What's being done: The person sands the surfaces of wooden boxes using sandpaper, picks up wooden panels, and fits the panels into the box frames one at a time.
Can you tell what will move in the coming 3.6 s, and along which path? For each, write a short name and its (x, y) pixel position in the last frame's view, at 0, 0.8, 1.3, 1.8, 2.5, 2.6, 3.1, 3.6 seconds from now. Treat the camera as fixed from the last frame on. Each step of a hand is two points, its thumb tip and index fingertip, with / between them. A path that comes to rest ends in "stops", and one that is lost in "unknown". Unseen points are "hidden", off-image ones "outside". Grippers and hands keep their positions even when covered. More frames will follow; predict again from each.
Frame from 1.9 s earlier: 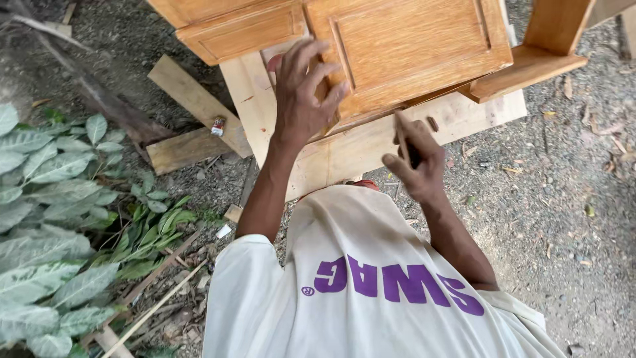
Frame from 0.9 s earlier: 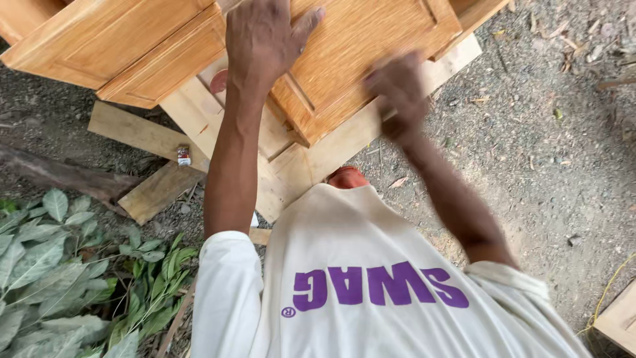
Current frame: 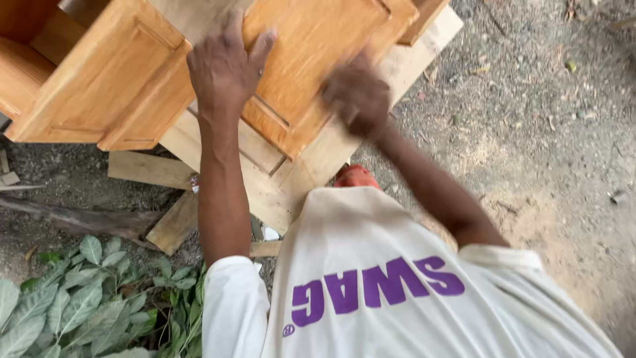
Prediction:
folded reddish-brown sandpaper: hidden (369, 62) (385, 49) (379, 51) (371, 55) (361, 65) (325, 102) (313, 135)
left hand: (272, 34)/(236, 12) (274, 39)/(238, 14) (275, 35)/(237, 14) (276, 41)/(238, 18) (278, 39)/(250, 39) (278, 38)/(249, 31) (282, 36)/(243, 22) (280, 35)/(242, 16)
right hand: (338, 98)/(335, 98) (369, 73)/(370, 57) (391, 56)/(392, 50) (346, 94)/(342, 93) (377, 63)/(376, 62) (352, 91)/(350, 81) (325, 113)/(325, 109) (300, 164)/(304, 142)

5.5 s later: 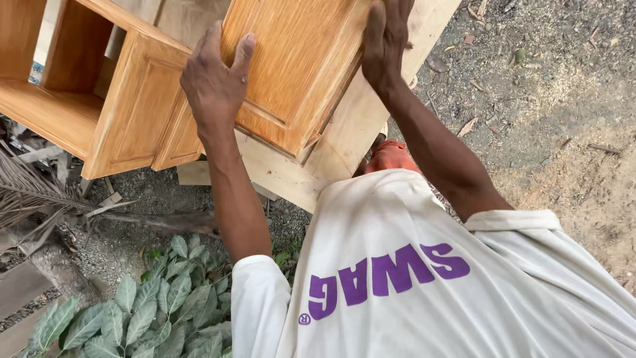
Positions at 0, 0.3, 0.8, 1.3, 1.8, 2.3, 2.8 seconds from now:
folded reddish-brown sandpaper: hidden hidden hidden hidden (293, 107) (292, 151) hidden
right hand: (353, 49)/(359, 32) (331, 76)/(347, 39) (351, 24)/outside (317, 68)/(324, 32) (309, 126)/(305, 92) (299, 155)/(292, 141) (355, 33)/(360, 4)

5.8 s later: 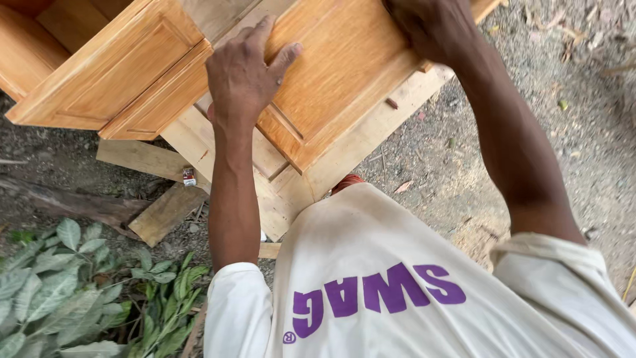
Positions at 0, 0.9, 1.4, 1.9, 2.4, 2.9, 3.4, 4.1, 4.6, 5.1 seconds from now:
folded reddish-brown sandpaper: hidden hidden hidden hidden hidden hidden hidden (431, 6) outside outside
left hand: (297, 52)/(264, 21) (285, 50)/(253, 17) (296, 55)/(258, 23) (288, 49)/(259, 20) (288, 100)/(265, 70) (356, 110)/(341, 78) (301, 102)/(267, 77) (317, 57)/(277, 24) (286, 46)/(248, 36) (276, 39)/(240, 32)
right hand: (402, 13)/(395, 6) outside/(374, 9) unknown

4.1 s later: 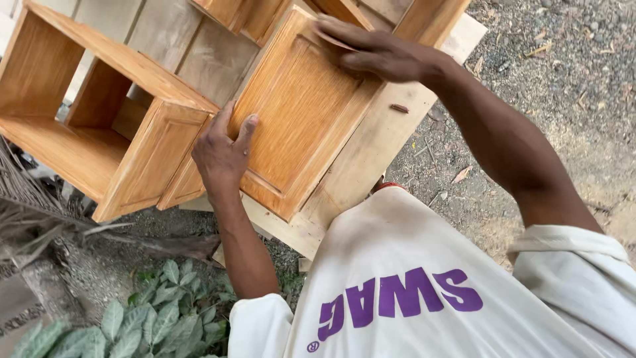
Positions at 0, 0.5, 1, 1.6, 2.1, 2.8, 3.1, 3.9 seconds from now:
folded reddish-brown sandpaper: (333, 40) (309, 23) (314, 35) (312, 35) (294, 28) (306, 28) (348, 52) (278, 13)
left hand: (261, 114)/(233, 98) (242, 112)/(224, 111) (233, 110)/(215, 111) (228, 110)/(210, 112) (230, 114)/(213, 117) (234, 111)/(218, 112) stops
right hand: (344, 61)/(324, 22) (329, 48)/(308, 16) (332, 48)/(317, 33) (345, 53)/(327, 36) (310, 44)/(301, 30) (315, 37)/(294, 24) (350, 57)/(328, 45) (291, 20)/(275, 9)

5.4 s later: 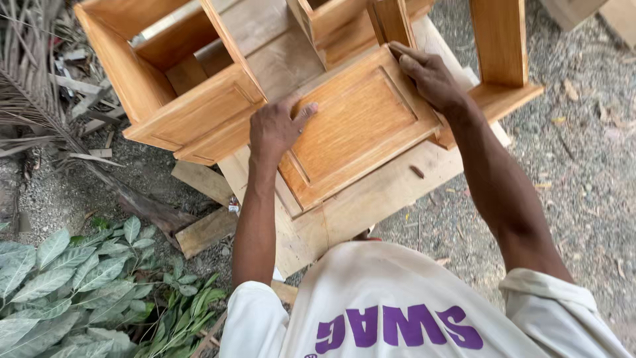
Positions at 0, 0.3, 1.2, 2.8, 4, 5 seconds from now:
folded reddish-brown sandpaper: (396, 53) (434, 99) (418, 52) (470, 161) (298, 190) (288, 158)
right hand: (404, 59)/(396, 44) (435, 93)/(426, 81) (423, 60)/(416, 49) (491, 166)/(480, 157) (313, 125)/(319, 109) (315, 131)/(318, 103)

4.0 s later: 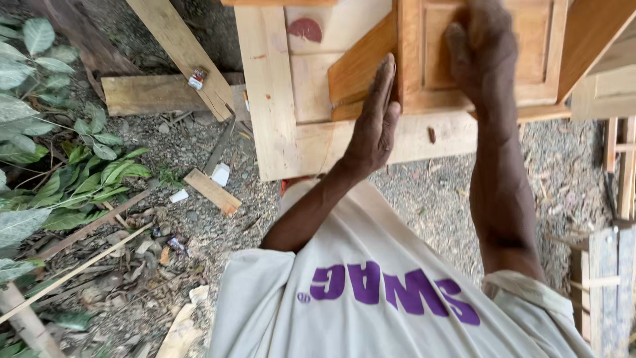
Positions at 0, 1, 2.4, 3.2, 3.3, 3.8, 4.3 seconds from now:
folded reddish-brown sandpaper: (395, 85) (391, 42) outside (405, 70) (405, 85) (400, 37) hidden
left hand: (398, 107)/(388, 65) (386, 59)/(378, 2) (395, 26)/outside (393, 110)/(387, 43) (392, 123)/(388, 55) (388, 80)/(385, 18) (390, 36)/outside
right hand: (459, 19)/(466, 6) (447, 29)/outside (444, 32)/outside (450, 31)/(459, 9) (451, 28)/(461, 6) (451, 28)/outside (457, 29)/outside

